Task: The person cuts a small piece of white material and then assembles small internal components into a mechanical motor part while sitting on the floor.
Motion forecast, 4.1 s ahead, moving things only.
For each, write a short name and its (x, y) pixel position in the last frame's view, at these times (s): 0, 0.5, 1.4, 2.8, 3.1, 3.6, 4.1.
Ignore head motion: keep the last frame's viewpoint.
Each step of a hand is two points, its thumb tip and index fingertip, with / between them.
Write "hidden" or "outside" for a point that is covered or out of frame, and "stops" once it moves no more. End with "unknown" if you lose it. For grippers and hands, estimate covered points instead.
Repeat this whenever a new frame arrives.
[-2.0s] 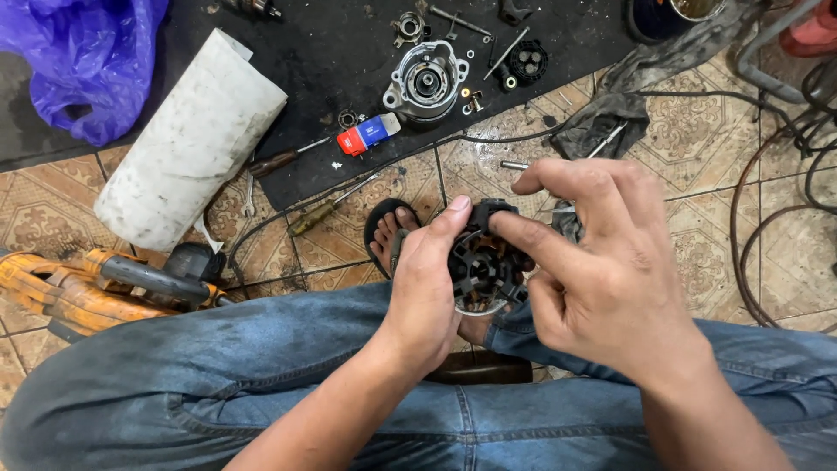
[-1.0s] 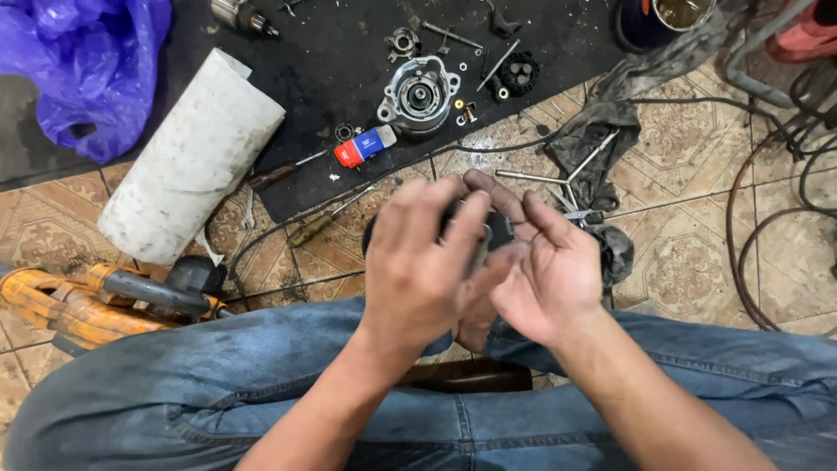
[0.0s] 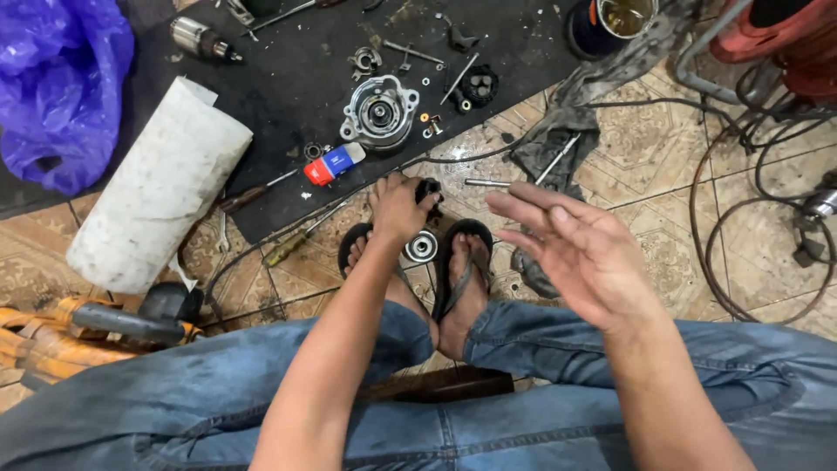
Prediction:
black-handled scissors: hidden hidden (548, 217) (487, 240) stops
left hand: (435, 198)/(418, 179) (517, 222)/(516, 208) (463, 199)/(455, 185) (460, 193)/(456, 178) (465, 196)/(462, 183) (468, 203)/(466, 185) (467, 204)/(465, 185)
right hand: (556, 215)/(517, 195) (539, 202)/(500, 176) (561, 243)/(559, 210) (475, 283)/(473, 232) (470, 283)/(467, 235) stops

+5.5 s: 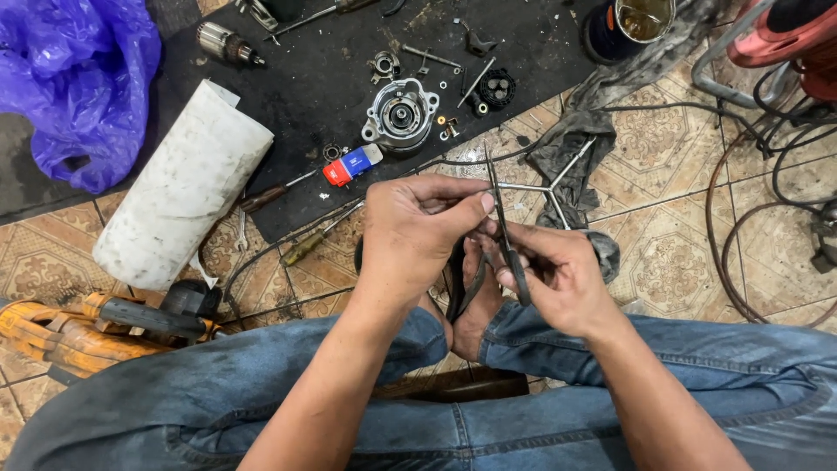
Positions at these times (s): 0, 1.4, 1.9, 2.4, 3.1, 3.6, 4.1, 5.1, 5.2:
black-handled scissors: (506, 238) (530, 231) (521, 242) (522, 244) (516, 238) (531, 226) (514, 236) stops
small piece of white material: (493, 198) (492, 193) (503, 209) (506, 214) (502, 216) (495, 201) (493, 196) hidden hidden
left hand: (489, 201)/(489, 186) (486, 196)/(484, 188) (499, 211)/(492, 199) (502, 218)/(497, 203) (496, 215)/(493, 199) (492, 204)/(491, 172) (489, 197)/(487, 189) (490, 205)/(491, 201) (489, 205)/(490, 201)
right hand: (490, 275)/(488, 233) (524, 270)/(508, 228) (526, 288)/(501, 241) (532, 289)/(499, 241) (509, 280)/(504, 239) (517, 266)/(512, 229) (503, 276)/(501, 233) (494, 276)/(500, 242) (493, 277)/(500, 244)

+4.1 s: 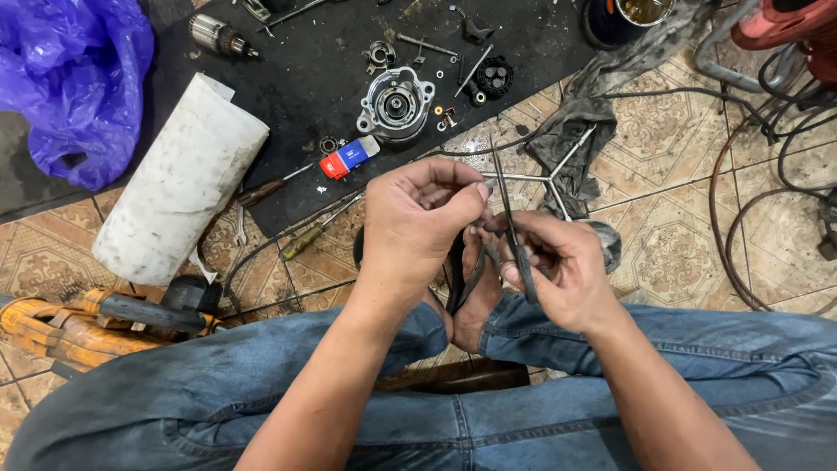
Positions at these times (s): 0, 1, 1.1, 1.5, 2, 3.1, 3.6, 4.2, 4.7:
black motor part with copper brush holder: hidden hidden hidden hidden hidden (430, 186) (442, 178) (473, 270) (467, 282)
black-handled scissors: (511, 229) (509, 234) (509, 234) (557, 178) hidden (582, 201) stops
left hand: (484, 190)/(482, 181) (485, 198)/(486, 194) (484, 198)/(486, 194) (473, 189)/(474, 186) (469, 186)/(466, 179) (448, 198)/(410, 180) (454, 204)/(425, 161) (472, 300)/(457, 229) (459, 310)/(451, 241)
right hand: (500, 269)/(498, 227) (491, 270)/(497, 235) (490, 270)/(497, 237) (540, 210)/(550, 180) (531, 190)/(536, 171) (633, 153)/(638, 141) (599, 169)/(606, 153) (522, 269)/(512, 261) (512, 276)/(491, 264)

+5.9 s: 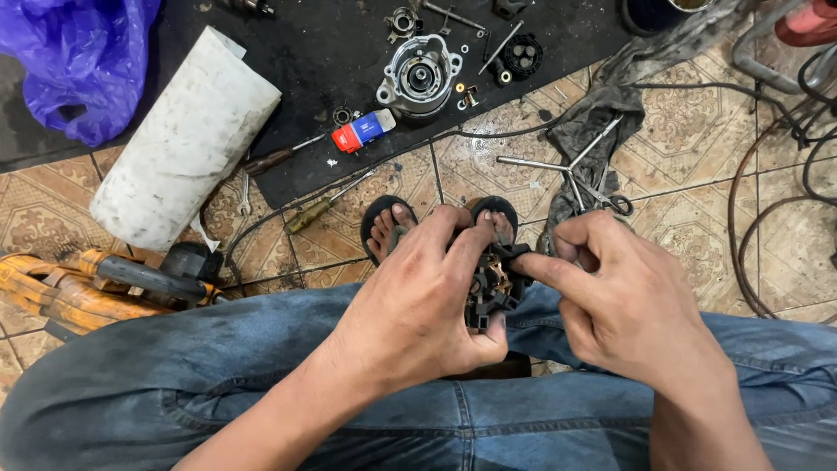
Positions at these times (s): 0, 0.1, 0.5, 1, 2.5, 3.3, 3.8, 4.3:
black motor part with copper brush holder: (493, 281) (493, 281) (504, 285) (500, 288) (491, 265) stops
black-handled scissors: (605, 200) (605, 200) (605, 200) (608, 201) (725, 237) (631, 276) stops
left hand: (494, 318)/(492, 226) (496, 319)/(491, 229) (505, 316)/(500, 228) (501, 317)/(489, 235) (497, 294)/(479, 218) stops
right hand: (579, 291)/(527, 262) (591, 291)/(537, 261) (619, 194)/(619, 177) (619, 218)/(626, 203) (713, 267)/(735, 215) (578, 266)/(596, 250) stops

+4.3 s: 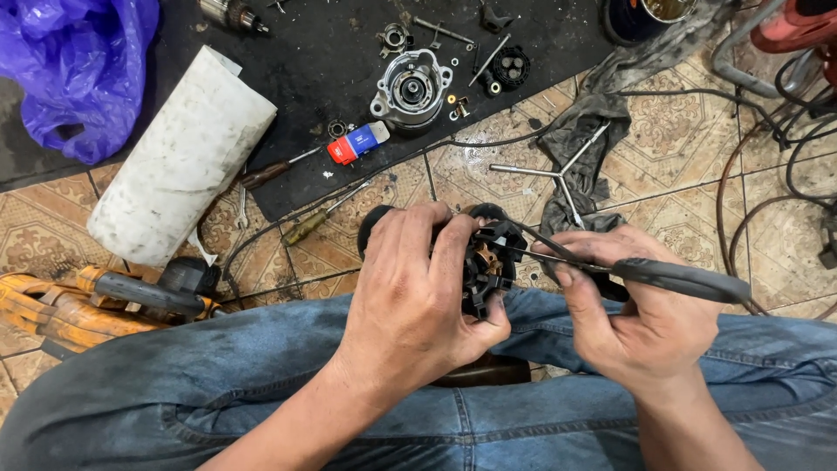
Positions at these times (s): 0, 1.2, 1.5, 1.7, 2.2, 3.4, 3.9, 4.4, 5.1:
black-handled scissors: (607, 268) (604, 273) (613, 277) (614, 273) (603, 278) (614, 267) (630, 259) (631, 259) (638, 265)
right hand: (564, 264)/(585, 250) (561, 264)/(573, 248) (568, 265)/(579, 253) (570, 261)/(587, 248) (567, 260)/(576, 253) (572, 261)/(583, 243) (578, 261)/(592, 241) (579, 259)/(590, 239) (587, 260)/(602, 239)

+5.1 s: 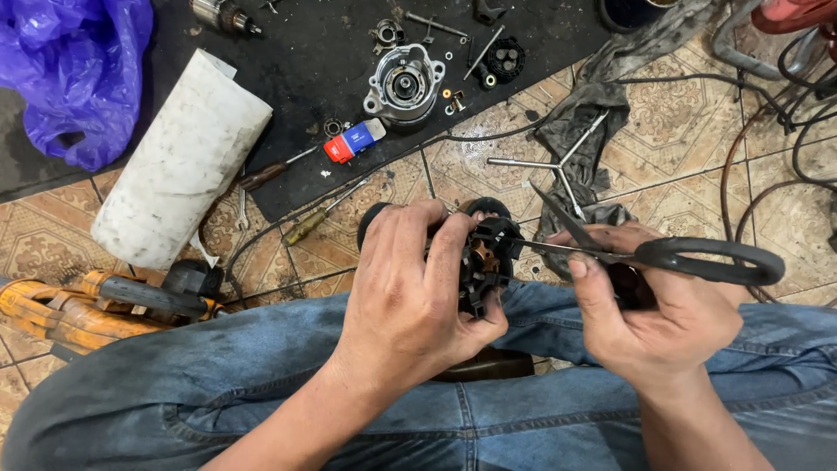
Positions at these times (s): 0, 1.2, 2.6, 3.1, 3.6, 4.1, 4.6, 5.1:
black motor part with copper brush holder: (483, 263) (478, 261) (351, 215) (355, 215) (365, 219) (426, 248) (427, 252) (432, 253)
black-handled scissors: (628, 258) (696, 228) hidden hidden (504, 179) stops
small brass terminal bolt: (458, 99) (458, 99) hidden hidden (453, 97) (410, 232) (356, 255) (355, 255)
left hand: (487, 287)/(470, 213) (487, 281)/(458, 212) (380, 243)/(331, 160) (385, 244)/(328, 164) (393, 248)/(339, 170) (448, 262)/(397, 194) (443, 262)/(397, 202) (448, 265)/(404, 205)
right hand: (580, 252)/(595, 231) (658, 221)/(668, 213) (475, 116)/(461, 97) (474, 112)/(465, 95) (489, 121)/(480, 101) (510, 247)/(508, 216) (475, 261)/(462, 235) (475, 257)/(464, 235)

